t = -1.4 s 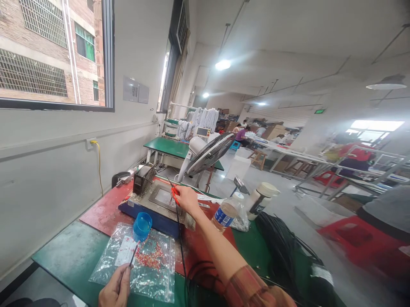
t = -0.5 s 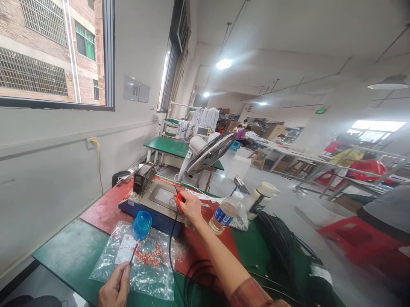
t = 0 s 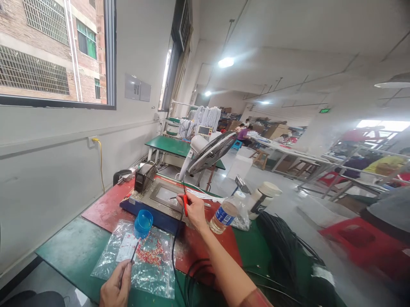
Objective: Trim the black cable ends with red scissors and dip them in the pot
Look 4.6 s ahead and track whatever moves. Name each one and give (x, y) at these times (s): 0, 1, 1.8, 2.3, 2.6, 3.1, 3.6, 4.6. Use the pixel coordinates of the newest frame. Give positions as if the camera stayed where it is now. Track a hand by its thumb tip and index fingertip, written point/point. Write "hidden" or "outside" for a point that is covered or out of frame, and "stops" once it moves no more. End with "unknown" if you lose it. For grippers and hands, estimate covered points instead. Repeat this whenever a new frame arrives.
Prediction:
red-handled scissors: (186, 200) (158, 225) (152, 303) outside outside outside (195, 286) (176, 300)
black cable: (173, 252) (142, 269) outside outside outside outside outside outside
left hand: (131, 267)/(132, 263) (122, 267)/(122, 262) (130, 287)/(131, 276) (137, 294)/(135, 280) (139, 298)/(135, 286) (138, 297)/(135, 285) (141, 303)/(138, 293) outside/(154, 303)
right hand: (179, 196)/(178, 198) (154, 218)/(159, 228) (145, 306)/(145, 291) outside outside outside (182, 265)/(180, 280) (164, 290)/(161, 304)

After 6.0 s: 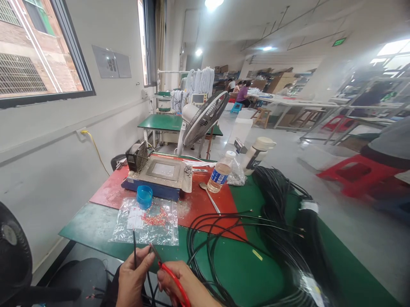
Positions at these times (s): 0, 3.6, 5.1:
red-handled scissors: (168, 275) (181, 278) (181, 263)
black cable: (149, 280) (151, 271) (155, 256)
left hand: (154, 253)/(152, 246) (155, 260)/(157, 260) (165, 241)/(166, 248)
right hand: (158, 272)/(160, 291) (171, 280)/(180, 283) (175, 262)/(189, 268)

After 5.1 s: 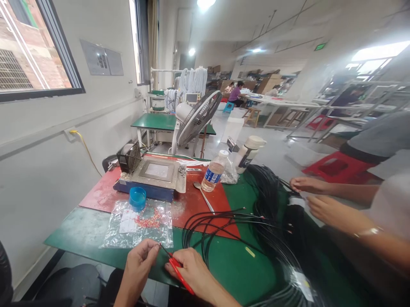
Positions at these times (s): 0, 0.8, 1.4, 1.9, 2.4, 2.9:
red-handled scissors: (176, 267) (183, 253) (179, 264) (182, 265) (175, 264) (173, 266)
black cable: (149, 262) (155, 262) (158, 271) (162, 273) (156, 270) (153, 272)
left hand: (158, 245)/(159, 252) (161, 253)/(163, 250) (164, 262)/(165, 266) (165, 260)/(169, 265) (161, 258)/(162, 257) (157, 256)/(157, 264)
right hand: (170, 266)/(184, 272) (169, 242)/(172, 258) (164, 258)/(169, 271) (171, 250)/(172, 274) (164, 262)/(174, 265) (173, 264)/(178, 263)

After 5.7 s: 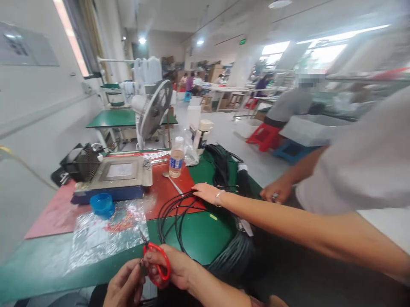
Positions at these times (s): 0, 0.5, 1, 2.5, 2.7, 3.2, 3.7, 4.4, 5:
red-handled scissors: hidden (150, 262) (150, 260) (148, 271) (148, 271) (150, 270) (148, 268) (152, 265) (150, 257)
black cable: hidden (135, 278) (136, 279) (121, 305) (122, 305) (122, 306) (120, 301) (122, 302) (128, 287)

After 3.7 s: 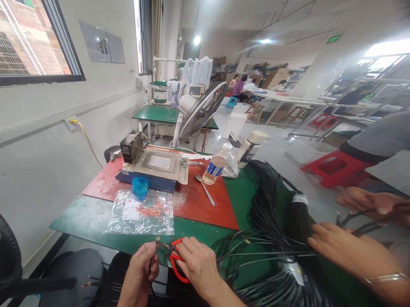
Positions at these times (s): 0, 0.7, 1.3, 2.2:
red-handled scissors: (176, 258) (177, 256) (180, 249) (178, 242)
black cable: (150, 273) (151, 274) (157, 264) (161, 262)
left hand: (156, 243)/(155, 256) (158, 244)/(157, 255) (164, 248)/(163, 252) (164, 250)/(166, 258)
right hand: (177, 249)/(179, 254) (182, 252)/(181, 255) (166, 249)/(173, 252) (169, 238)/(167, 242)

